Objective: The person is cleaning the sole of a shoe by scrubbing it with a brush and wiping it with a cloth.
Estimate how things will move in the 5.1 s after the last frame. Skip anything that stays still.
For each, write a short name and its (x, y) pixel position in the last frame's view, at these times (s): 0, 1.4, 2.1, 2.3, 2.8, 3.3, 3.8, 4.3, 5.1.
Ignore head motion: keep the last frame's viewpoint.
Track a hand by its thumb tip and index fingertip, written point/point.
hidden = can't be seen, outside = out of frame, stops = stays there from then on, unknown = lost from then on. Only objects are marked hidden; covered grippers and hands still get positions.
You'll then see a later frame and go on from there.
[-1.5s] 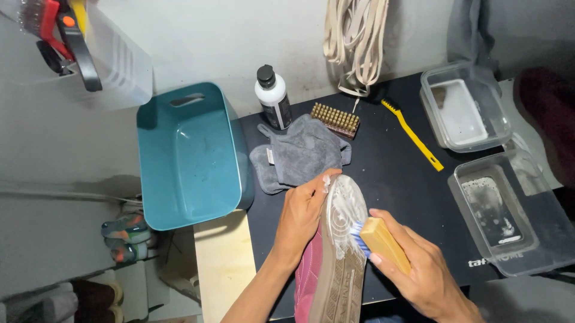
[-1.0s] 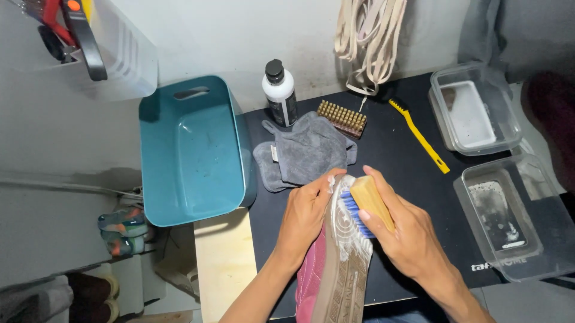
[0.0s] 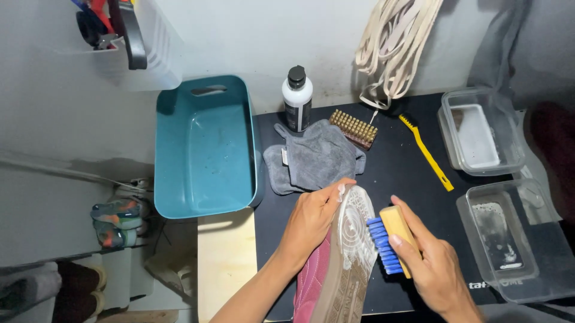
maroon sneaker with brown sole: (341, 265) (341, 269) (341, 270) (338, 273) (337, 275) (338, 273) (342, 273) (344, 263) (333, 256)
wooden brush with blue bristles: (393, 241) (393, 222) (391, 238) (364, 208) (381, 237) (391, 267) (448, 212) (406, 159) (405, 156)
left hand: (339, 187)/(356, 186) (340, 190)/(355, 188) (340, 189)/(355, 190) (341, 187)/(332, 213) (340, 189)/(356, 188) (340, 187)/(356, 189) (339, 190)/(354, 190) (341, 191)/(355, 191) (315, 175)/(334, 168)
right hand: (397, 237)/(394, 200) (395, 216)/(396, 178) (391, 238)/(392, 193) (360, 212)/(365, 167) (376, 240)/(378, 191) (388, 269)/(388, 223) (469, 199)/(420, 189) (436, 146)/(402, 145) (415, 170)/(398, 151)

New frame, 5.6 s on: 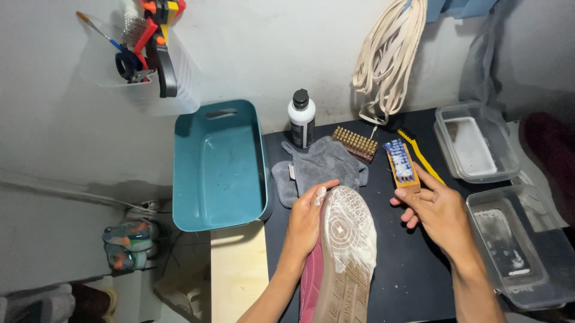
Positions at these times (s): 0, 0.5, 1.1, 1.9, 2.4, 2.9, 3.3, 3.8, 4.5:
grey microfiber cloth: (321, 167) (321, 167) (318, 168) (338, 174) (364, 181) (365, 183) (365, 180) (363, 202) (414, 230)
left hand: (323, 187)/(340, 184) (326, 188)/(346, 187) (326, 188)/(347, 188) (330, 190)/(350, 191) (325, 189)/(345, 189) (320, 185)/(339, 186) (318, 185)/(341, 186) (317, 187)/(335, 186) (319, 185)/(342, 188)
right hand: (397, 191)/(408, 163) (397, 192)/(425, 156) (349, 175)/(355, 166) (379, 206)/(384, 206) (375, 195)/(388, 200) (368, 206)/(374, 205) (377, 192)/(378, 194) (371, 248)/(360, 235) (467, 232)/(429, 212)

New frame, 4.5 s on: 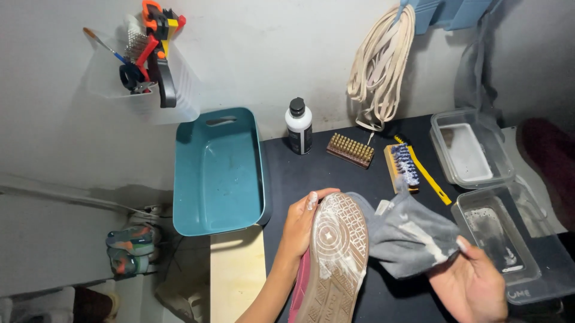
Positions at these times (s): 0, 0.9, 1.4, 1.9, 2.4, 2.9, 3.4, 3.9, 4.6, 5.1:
maroon sneaker with brown sole: (332, 266) (337, 271) (339, 280) (331, 269) (340, 271) (340, 278) (343, 273) (332, 277) (344, 275) (341, 275)
grey microfiber cloth: (409, 235) (362, 219) (371, 224) (404, 254) (401, 214) (348, 205) (366, 197) (353, 210) (392, 227) (396, 213)
left hand: (316, 191)/(339, 194) (324, 199)/(346, 200) (330, 200)/(351, 206) (318, 194)/(343, 203) (328, 199)/(348, 206) (340, 213)/(346, 218) (352, 212)/(352, 217) (314, 199)/(330, 203) (325, 215)/(351, 213) (317, 214)/(348, 210)
right hand: (462, 238)/(424, 218) (362, 266)/(347, 226) (395, 266)/(366, 245) (452, 268)/(431, 274) (430, 205)/(420, 192) (336, 229)/(327, 230) (370, 190)/(364, 184) (346, 231)/(341, 236) (427, 218)/(416, 210) (442, 230)/(427, 196)

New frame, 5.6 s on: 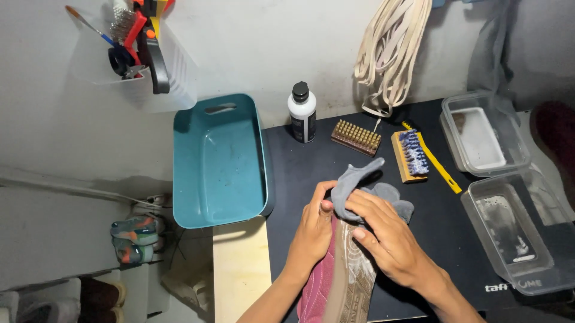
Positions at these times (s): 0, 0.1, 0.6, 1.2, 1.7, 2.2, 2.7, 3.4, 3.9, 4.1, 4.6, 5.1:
grey microfiber cloth: (367, 193) (363, 198) (381, 208) (366, 203) (373, 210) (369, 212) (367, 206) (370, 198) (358, 193) (362, 201) (375, 210) (410, 264)
left hand: (323, 202)/(347, 190) (321, 203)/(344, 190) (326, 220)/(346, 191) (321, 196)/(332, 188) (323, 195)/(335, 190) (324, 192)/(338, 193) (324, 188)/(338, 195) (323, 190)/(334, 204) (320, 183)/(332, 194) (318, 182)/(329, 195) (319, 181)/(333, 192) (317, 181)/(332, 190)
right hand: (358, 231)/(341, 204) (353, 226)/(338, 216) (414, 189)/(399, 194) (349, 242)/(335, 236) (401, 240)/(393, 229) (370, 229)/(353, 227) (352, 231)/(342, 216) (345, 211)/(352, 210) (357, 193)/(353, 184) (348, 223)/(345, 218) (353, 246)/(367, 208) (432, 244)/(416, 235)

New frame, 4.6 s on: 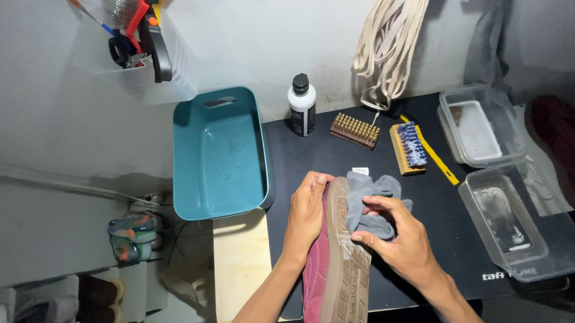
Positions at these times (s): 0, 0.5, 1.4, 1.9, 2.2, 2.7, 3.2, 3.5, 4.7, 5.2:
maroon sneaker with brown sole: (337, 257) (334, 256) (335, 256) (336, 258) (338, 260) (336, 257) (335, 259) (335, 259) (336, 257) (331, 268)
grey microfiber cloth: (376, 203) (410, 255) (392, 236) (400, 269) (414, 238) (385, 232) (391, 238) (396, 257) (387, 219) (378, 219)
left hand: (320, 174)/(333, 185) (318, 174)/(332, 183) (322, 176)/(339, 183) (323, 176)/(340, 183) (326, 180)/(348, 184) (324, 179)/(342, 184) (326, 182)/(341, 182) (325, 181)/(347, 184) (329, 181)/(342, 185) (332, 181)/(339, 190)
right hand: (354, 238)/(367, 201) (432, 235)/(416, 227) (363, 220)/(361, 218) (378, 264)/(377, 268) (452, 197)/(426, 192) (367, 208)/(360, 203) (376, 245)/(370, 237) (391, 252)/(384, 253) (352, 214)/(349, 210) (360, 238)/(345, 236)

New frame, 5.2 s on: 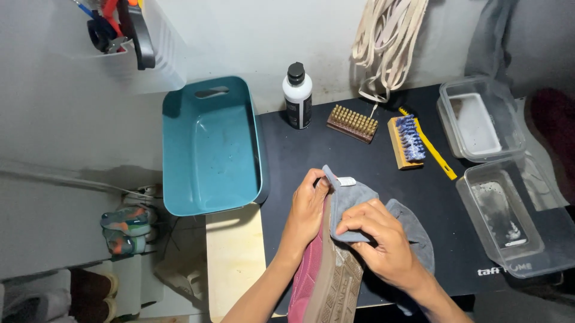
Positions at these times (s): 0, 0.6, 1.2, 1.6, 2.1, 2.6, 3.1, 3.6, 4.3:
maroon sneaker with brown sole: (325, 265) (328, 264) (331, 258) (327, 257) (322, 254) (325, 251) (327, 249) (329, 256) (328, 253)
grey microfiber cloth: (373, 215) (382, 231) (392, 239) (373, 218) (374, 228) (405, 220) (371, 205) (370, 211) (399, 246)
left hand: (325, 176)/(333, 185) (333, 179)/(338, 184) (326, 179)/(342, 184) (315, 175)/(332, 173) (306, 172)/(325, 165) (300, 170)/(330, 170) (304, 172)/(328, 171) (317, 183)/(336, 180) (310, 183)/(334, 182)
right hand: (354, 235)/(339, 233) (378, 255)/(371, 266) (377, 206)/(376, 199) (367, 229)/(364, 224) (377, 261)/(362, 264) (438, 196)/(421, 174) (360, 203)/(351, 191) (375, 236)/(366, 222) (428, 244)/(415, 228)

